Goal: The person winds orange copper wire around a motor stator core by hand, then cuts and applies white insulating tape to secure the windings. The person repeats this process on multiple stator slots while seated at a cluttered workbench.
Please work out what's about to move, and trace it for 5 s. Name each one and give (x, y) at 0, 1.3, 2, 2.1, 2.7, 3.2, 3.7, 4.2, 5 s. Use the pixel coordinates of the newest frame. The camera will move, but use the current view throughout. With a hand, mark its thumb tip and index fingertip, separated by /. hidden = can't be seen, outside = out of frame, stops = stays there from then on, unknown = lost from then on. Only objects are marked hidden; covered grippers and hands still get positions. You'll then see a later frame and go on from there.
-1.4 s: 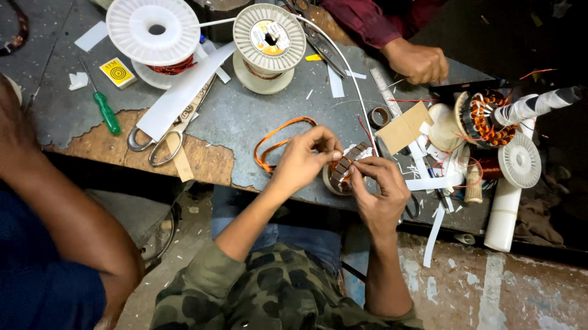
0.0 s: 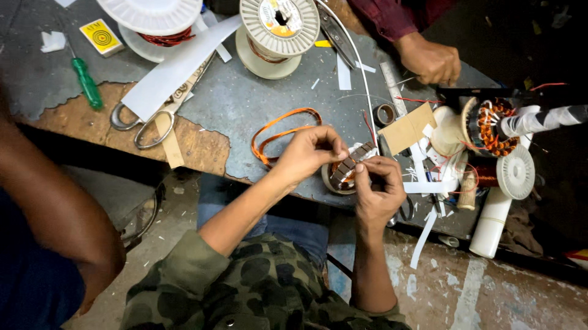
black-handled scissors: (401, 202) (401, 202) (398, 186) (401, 190) (452, 235) (446, 241) (443, 244) (369, 242) (387, 227)
long white insulating strip: (430, 187) (430, 187) (430, 187) (430, 187) (432, 217) (462, 238) (456, 214) (443, 210) (449, 207)
left hand: (345, 156)/(338, 152) (342, 182)/(336, 157) (364, 251)/(380, 242) (362, 254)/(379, 245) (377, 240)/(393, 218) (391, 251)/(405, 242) (386, 215)/(387, 202) (383, 211)/(380, 195) (385, 201)/(387, 185)
right hand: (359, 165)/(366, 165) (361, 165)/(375, 161) (392, 230)/(404, 204) (397, 230)/(411, 209) (432, 252)/(457, 228) (406, 234)/(427, 231) (403, 244)/(427, 237) (352, 276)/(362, 235) (371, 258)/(377, 220)

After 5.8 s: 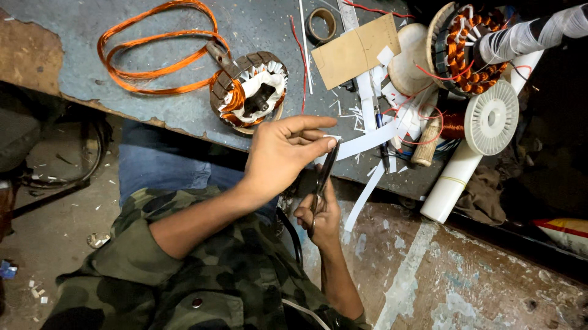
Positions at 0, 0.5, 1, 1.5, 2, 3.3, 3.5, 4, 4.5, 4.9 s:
small stator core with copper windings: (250, 91) (250, 91) (250, 91) (250, 91) (250, 91) (241, 76) (241, 76) (234, 76) (232, 74) (229, 73)
black-handled scissors: (322, 182) (347, 171) (344, 121) (351, 148) stops
small white insulation piece: (334, 139) (327, 146) (300, 158) (295, 168) (278, 174) (262, 84) (265, 86) (272, 85) (267, 83) (262, 82)
left hand: (330, 144)/(332, 123) (320, 147)/(326, 136) (295, 160)/(302, 144) (275, 171)/(286, 154) (268, 171)/(274, 163) (238, 70)/(241, 63) (237, 68)/(241, 62) (238, 94)/(226, 56) stops
right hand: (296, 209)/(322, 168) (317, 195)/(356, 157) (332, 160)/(344, 137) (293, 172)/(309, 159) (278, 174)/(289, 171) (268, 90)/(272, 81) (272, 88)/(278, 84) (278, 88)/(283, 88) (269, 89)/(274, 84) (264, 84)/(270, 84)

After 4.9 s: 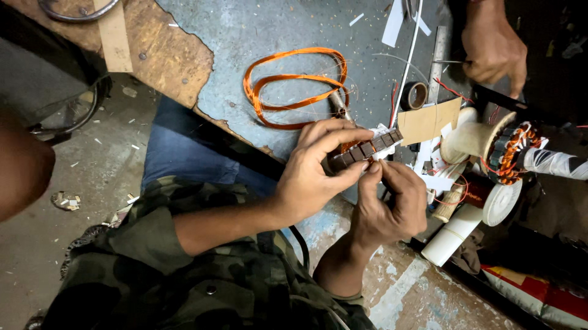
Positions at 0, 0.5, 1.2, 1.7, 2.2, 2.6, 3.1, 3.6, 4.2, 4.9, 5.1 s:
small stator core with copper windings: (364, 151) (362, 153) (361, 156) (362, 157) (361, 161) (369, 161) (360, 164) (363, 161) (378, 160) (371, 159) (370, 160)
left hand: (362, 168)/(365, 134) (360, 169)/(365, 135) (360, 171)/(363, 136) (362, 174)/(362, 139) (361, 180)/(367, 144) (349, 158)/(358, 143) (347, 153)/(359, 144) (344, 150)/(353, 138) (349, 167)/(358, 133) (347, 153)/(354, 143) (337, 157)/(345, 139)
right hand: (377, 160)/(387, 165) (377, 161)/(387, 165) (378, 164)/(387, 158) (381, 165)/(388, 154) (383, 171)/(388, 162) (374, 181)/(374, 168) (367, 181)/(376, 167) (368, 180)/(391, 159) (387, 172)/(421, 146) (361, 174)/(381, 168) (357, 174)/(392, 167)

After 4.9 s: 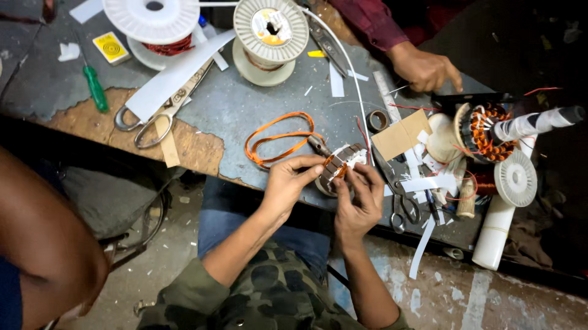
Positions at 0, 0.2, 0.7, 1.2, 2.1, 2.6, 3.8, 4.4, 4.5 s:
orange copper wire coil: (278, 135) (278, 135) (278, 135) (279, 132) (283, 138) (283, 135) (276, 124) stops
orange copper wire coil: (285, 149) (285, 149) (285, 149) (284, 141) (288, 154) (290, 151) (291, 133) stops
left hand: (322, 169)/(326, 161) (314, 172)/(316, 160) (294, 175)/(296, 158) (284, 163)/(290, 150) (266, 145)/(267, 137) (268, 142)/(268, 132) (264, 139)/(263, 135) (268, 144)/(267, 138) (270, 144)/(268, 138)
right hand: (338, 180)/(348, 169) (335, 181)/(356, 165) (315, 180)/(365, 139) (320, 193)/(357, 143) (317, 197)/(353, 144) (319, 196)/(354, 145) (320, 191)/(351, 140) (336, 184)/(363, 126) (330, 193)/(356, 129)

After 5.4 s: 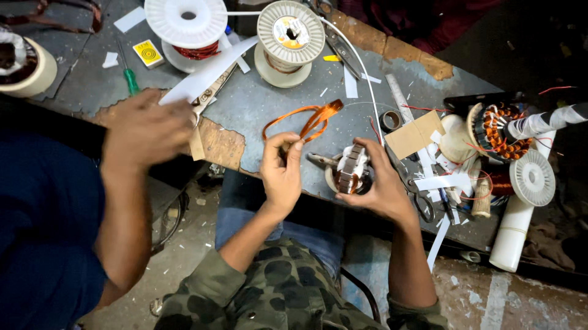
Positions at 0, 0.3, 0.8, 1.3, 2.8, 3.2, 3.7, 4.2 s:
orange copper wire coil: (317, 123) (320, 129) (321, 127) (325, 139) (333, 146) (345, 128) (339, 131) (355, 125)
left hand: (299, 143)/(294, 137) (297, 139)/(294, 133) (296, 137)/(293, 130) (307, 139)/(311, 114) (328, 156)/(338, 150) stops
right hand: (341, 198)/(360, 142) (356, 166)/(378, 116) (338, 125)/(327, 111) (341, 110)/(335, 108) (335, 157)/(328, 138) (360, 135)/(355, 125) (353, 145)/(346, 136) (378, 112)/(377, 109)

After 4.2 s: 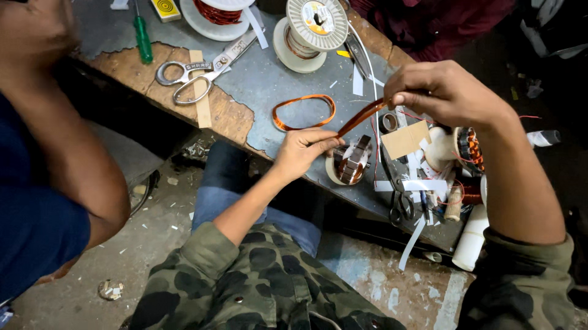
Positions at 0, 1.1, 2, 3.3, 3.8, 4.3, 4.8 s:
orange copper wire coil: (364, 115) (374, 124) (380, 143) (388, 137) (389, 141) (391, 143) (374, 125)
left hand: (334, 145)/(340, 141) (358, 144)/(391, 86) (348, 151)/(354, 142) (375, 138)/(400, 81) (358, 132)/(375, 118) (347, 136)/(369, 117) (356, 130)/(370, 117)
right hand: (393, 102)/(390, 100) (380, 150)/(378, 132) (375, 162)/(384, 155) (372, 160)/(377, 152) (377, 165)/(380, 158) (383, 163)/(390, 153) (378, 130)/(382, 113)

